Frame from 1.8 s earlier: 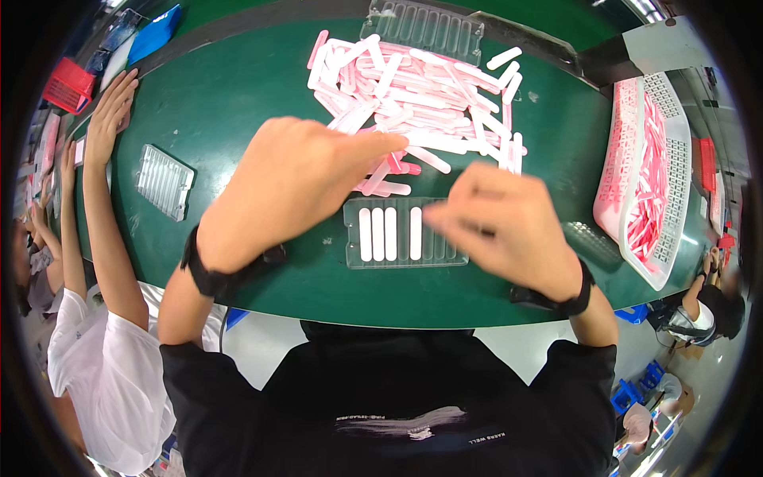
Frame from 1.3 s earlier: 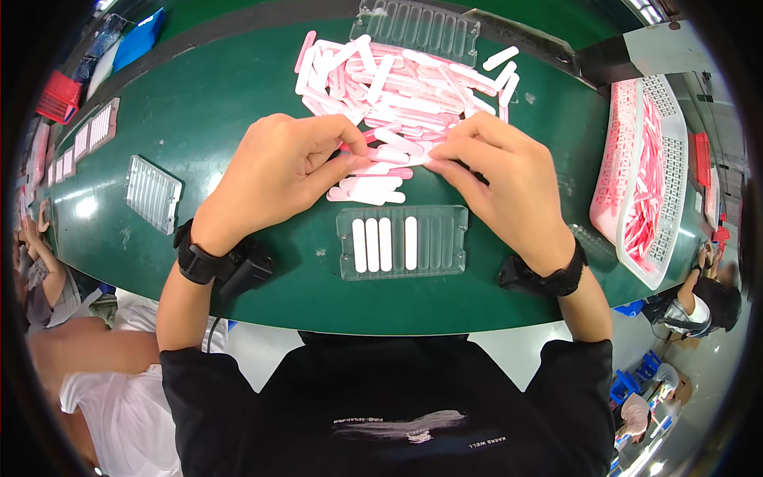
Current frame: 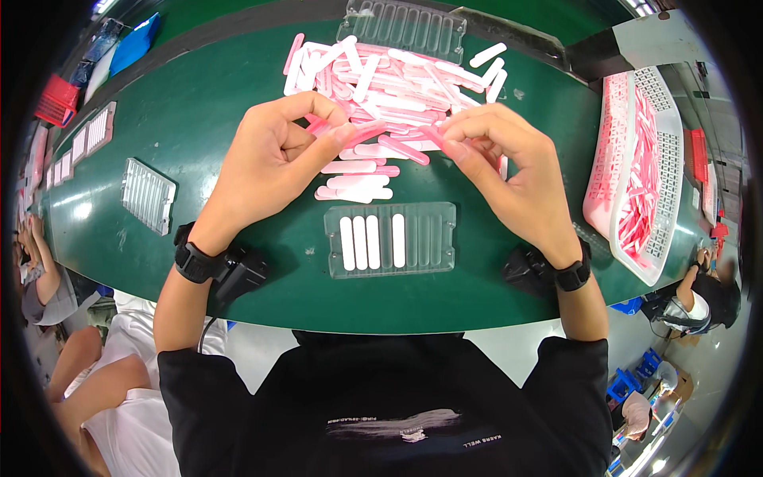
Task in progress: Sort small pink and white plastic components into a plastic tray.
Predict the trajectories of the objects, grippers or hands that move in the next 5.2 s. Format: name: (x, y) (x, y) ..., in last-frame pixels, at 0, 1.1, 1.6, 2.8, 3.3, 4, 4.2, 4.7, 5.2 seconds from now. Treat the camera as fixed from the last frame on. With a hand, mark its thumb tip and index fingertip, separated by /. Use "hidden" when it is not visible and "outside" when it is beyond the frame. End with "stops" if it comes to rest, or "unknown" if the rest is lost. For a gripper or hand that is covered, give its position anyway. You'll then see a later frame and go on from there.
pink and white plastic stick: (361, 132) (395, 262) (387, 220) (375, 236) stops
pink and white plastic stick: (434, 136) (424, 245) (422, 243) (411, 237) stops
pink and white plastic stick: hidden hidden hidden (345, 163) (346, 170) (366, 147) (368, 142) (376, 150) (377, 155)
pink and white plastic stick: hidden hidden hidden (399, 171) (391, 171) (435, 130) (434, 135) (403, 231) (432, 160)
left hand: (343, 132)/(337, 137) (365, 254)/(378, 256) (365, 257)/(380, 233) (336, 182)/(326, 163) (330, 182)/(320, 174) (344, 164)/(328, 169) (349, 161)/(333, 168) (357, 166)/(342, 175) (361, 169)/(345, 179)
right hand: (459, 143)/(452, 134) (453, 249)/(441, 245) (451, 270)/(429, 241) (426, 258)/(428, 184) (409, 184)/(427, 170) (444, 152)/(441, 136) (444, 159)/(443, 142) (431, 243)/(428, 235) (446, 181)/(447, 170)

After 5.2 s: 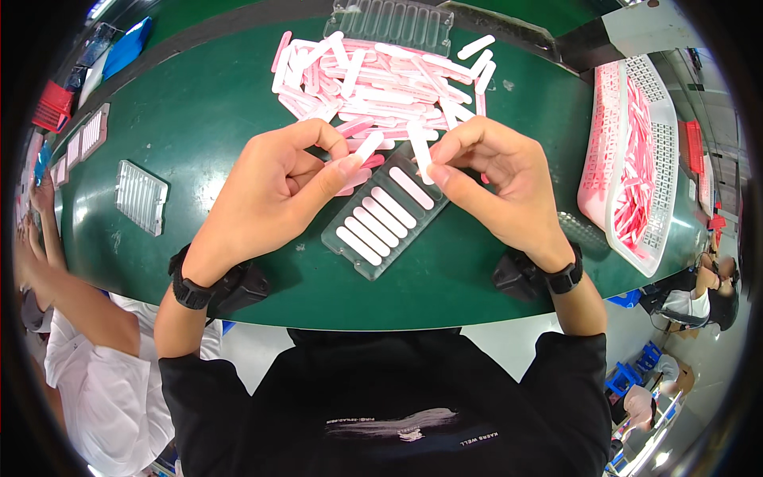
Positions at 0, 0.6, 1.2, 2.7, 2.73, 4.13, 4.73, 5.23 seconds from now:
clear slotted plastic tray: (385, 213) (385, 213) (359, 242) (125, 116) stops
clear slotted plastic tray: (141, 197) (141, 197) (141, 197) (318, 242) (329, 239) (366, 229) (357, 229) (357, 223)
pink and white plastic stick: (366, 149) (373, 232) (380, 235) hidden hidden hidden hidden hidden
pink and white plastic stick: (421, 151) (400, 227) (406, 238) hidden hidden hidden hidden hidden
pink and white plastic stick: hidden hidden hidden hidden hidden (367, 185) (378, 226) (377, 221)
pink and white plastic stick: hidden hidden hidden hidden hidden (417, 175) (403, 207) (403, 218)
left hand: (350, 163)/(335, 174) (371, 247)/(343, 254) (365, 293)/(379, 246) (327, 283)/(318, 242) (337, 279)/(329, 236) (375, 208)/(331, 215) (353, 290)/(372, 246) (336, 270)/(365, 244)
right hand: (436, 173)/(436, 161) (424, 242)/(415, 233) (432, 281)/(421, 251) (265, 93)/(284, 47) (306, 85)/(331, 46) (451, 205)/(438, 190) (432, 261)/(410, 224) (448, 262)/(406, 229)

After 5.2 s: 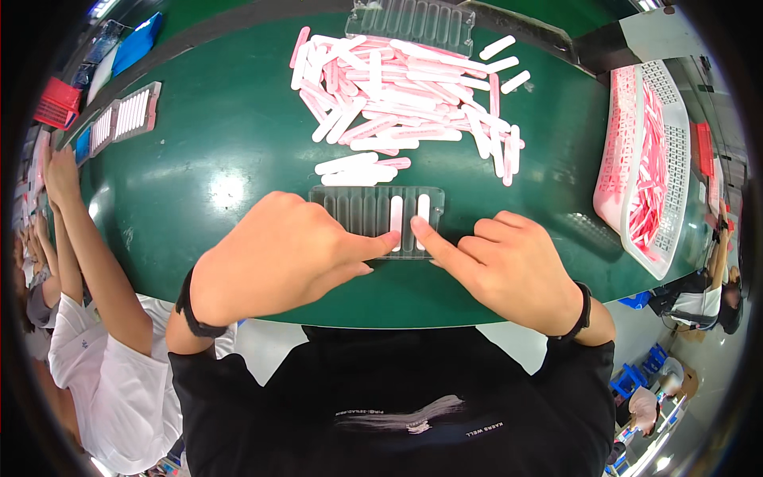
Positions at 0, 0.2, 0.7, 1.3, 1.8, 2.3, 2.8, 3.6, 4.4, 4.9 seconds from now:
pink and white plastic stick: hidden hidden (363, 157) (381, 148) (372, 131) (381, 146) (378, 218) (379, 220) hidden hidden
pink and white plastic stick: hidden hidden (476, 125) (494, 117) (490, 122) (450, 151) (404, 217) (405, 225) stops
left hand: (353, 270)/(383, 244) (362, 213)/(373, 193) (344, 161)/(329, 162) (356, 148)/(341, 149) (348, 142)/(337, 147) (352, 148)/(341, 151) (368, 217)/(341, 200) (374, 193)/(343, 185) (360, 210)/(330, 207) (320, 196)/(301, 197)
right hand: (465, 262)/(424, 229) (461, 264)/(421, 232) (483, 142)/(500, 134) (496, 132)/(497, 131) (491, 138)/(490, 135) (468, 170)/(463, 150) (419, 245)/(417, 229) (416, 279)/(389, 244) (410, 261)/(409, 223) (419, 269)/(440, 238)

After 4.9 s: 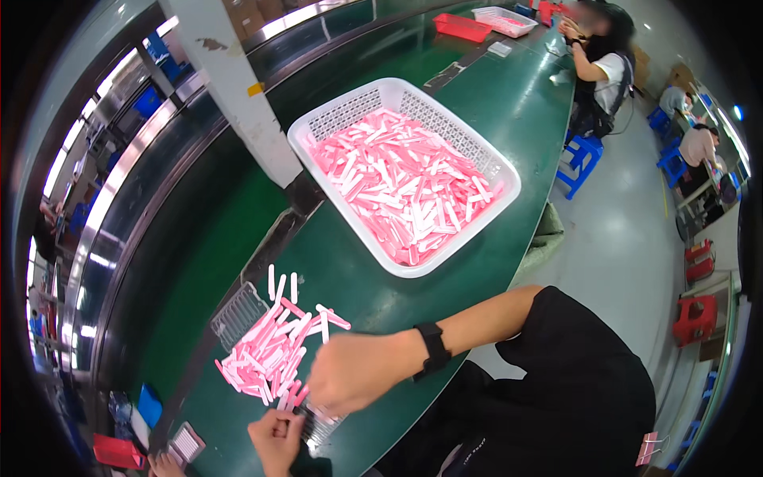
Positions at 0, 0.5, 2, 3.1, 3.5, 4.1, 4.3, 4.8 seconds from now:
pink and white plastic stick: hidden hidden (256, 391) (249, 394) (253, 391) (300, 416) stops
pink and white plastic stick: hidden hidden (293, 325) (271, 329) (281, 376) (307, 411) (310, 411) (313, 409)
left hand: (299, 415)/(292, 422) (263, 407)/(266, 420) (262, 399)/(255, 396) (259, 401)/(263, 407) (264, 399)/(268, 405) (317, 423)/(309, 427) (333, 435)/(314, 418) (328, 438)/(313, 414)
right hand: (325, 416)/(323, 397) (364, 357)/(302, 145) (305, 316)/(306, 308) (289, 331)/(293, 326) (295, 361)/(289, 362) (336, 403)/(320, 403) (347, 408)/(330, 404) (349, 405)/(339, 407)

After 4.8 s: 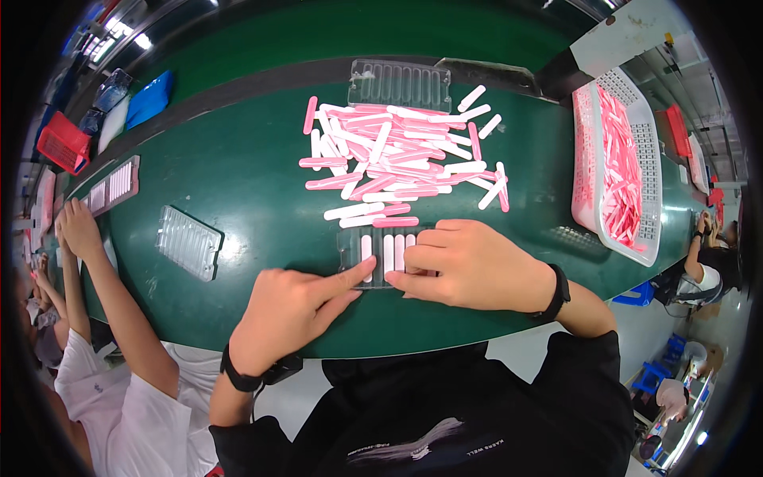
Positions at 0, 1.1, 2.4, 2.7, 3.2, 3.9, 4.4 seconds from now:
clear slotted plastic tray: (389, 258) (389, 258) (389, 258) (389, 258) (389, 258) (395, 253) (410, 203)
pink and white plastic stick: (410, 243) (410, 243) (410, 243) (410, 243) (410, 243) (410, 243) (430, 202)
pink and white plastic stick: (431, 254) (431, 254) (431, 254) (431, 254) (431, 254) (431, 254) (454, 201)
pink and white plastic stick: (399, 253) (399, 253) (399, 253) (399, 253) (399, 253) (399, 253) (417, 203)
pink and white plastic stick: (421, 255) (421, 255) (421, 255) (421, 255) (421, 255) (421, 255) (442, 202)
pink and white plastic stick: (366, 255) (372, 255) (372, 255) (372, 255) (372, 255) (372, 255) (378, 206)
pink and white plastic stick: (389, 256) (394, 253) (394, 253) (394, 253) (394, 253) (394, 253) (404, 205)
pink and white plastic stick: hidden (342, 176) (348, 181) (349, 245) (360, 260) (362, 257) (364, 208)
pink and white plastic stick: hidden (413, 168) (415, 178) (408, 186) (390, 223) (385, 257) (391, 207)
left hand: (349, 295)/(369, 259) (327, 186)/(315, 186) (324, 190)/(317, 198) (335, 236)/(301, 249) (357, 248)/(314, 250) (359, 305)/(361, 258) (363, 259)/(355, 167)
right hand: (421, 284)/(409, 276) (439, 169)/(441, 170) (423, 197)/(421, 186) (427, 193)/(424, 184) (411, 240)/(408, 229) (430, 288)/(410, 244) (455, 228)/(447, 170)

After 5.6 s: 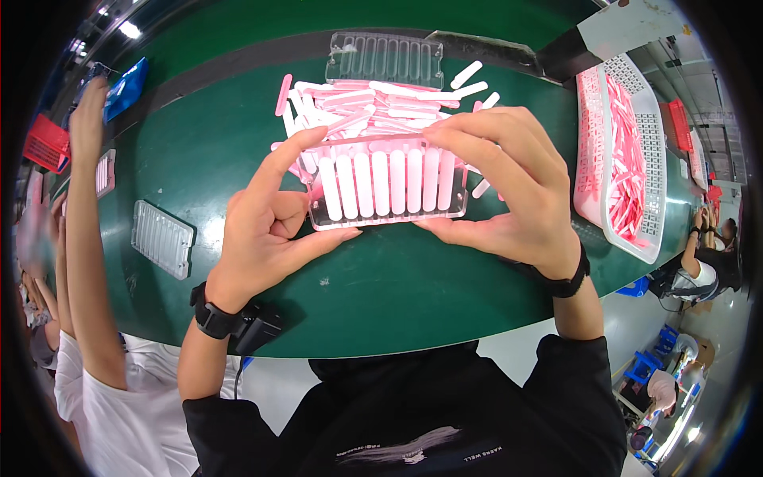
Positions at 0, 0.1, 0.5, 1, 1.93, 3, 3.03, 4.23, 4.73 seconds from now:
clear slotted plastic tray: (387, 181) (385, 183) (277, 192) (137, 148) (133, 154) stops
clear slotted plastic tray: (162, 238) (162, 238) (162, 238) (198, 241) (380, 239) (380, 239) (380, 239) (380, 239) (373, 241)
pink and white plastic stick: (415, 181) (411, 183) (281, 191) hidden hidden hidden hidden hidden hidden
pink and white plastic stick: (446, 180) (441, 181) (289, 188) hidden hidden hidden hidden hidden hidden
pink and white plastic stick: (398, 182) (395, 184) (270, 193) hidden hidden hidden hidden hidden hidden
pink and white plastic stick: (430, 180) (426, 182) (275, 193) hidden hidden hidden hidden hidden hidden
pink and white plastic stick: (347, 186) (344, 188) (238, 203) hidden hidden hidden hidden hidden hidden
pink and white plastic stick: (380, 184) (377, 185) (259, 197) hidden hidden hidden hidden hidden hidden
pink and white plastic stick: (330, 188) (329, 190) (237, 203) hidden hidden hidden hidden hidden hidden
pink and white plastic stick: (364, 185) (361, 186) (258, 196) hidden hidden hidden hidden hidden hidden
pink and white plastic stick: hidden hidden hidden hidden (304, 137) (320, 162) (320, 162) (384, 232) (383, 250)
pink and white plastic stick: hidden hidden hidden hidden (472, 121) (474, 126) (473, 127) (408, 193) (416, 238)
left hand: (343, 232)/(315, 133) (343, 232)/(316, 134) (267, 259)/(231, 182) (226, 286)/(182, 257) (309, 154)/(311, 136) (311, 169)/(312, 170) (310, 169)/(312, 169) (371, 259)/(386, 242) (370, 291)/(382, 253)
right hand: (438, 207)/(435, 140) (437, 209)/(433, 141) (326, 207)/(299, 140) (151, 163)/(152, 116) (493, 123)/(496, 116) (486, 129)/(490, 122) (486, 131)/(490, 124) (428, 237)/(427, 213) (436, 270)/(442, 262)

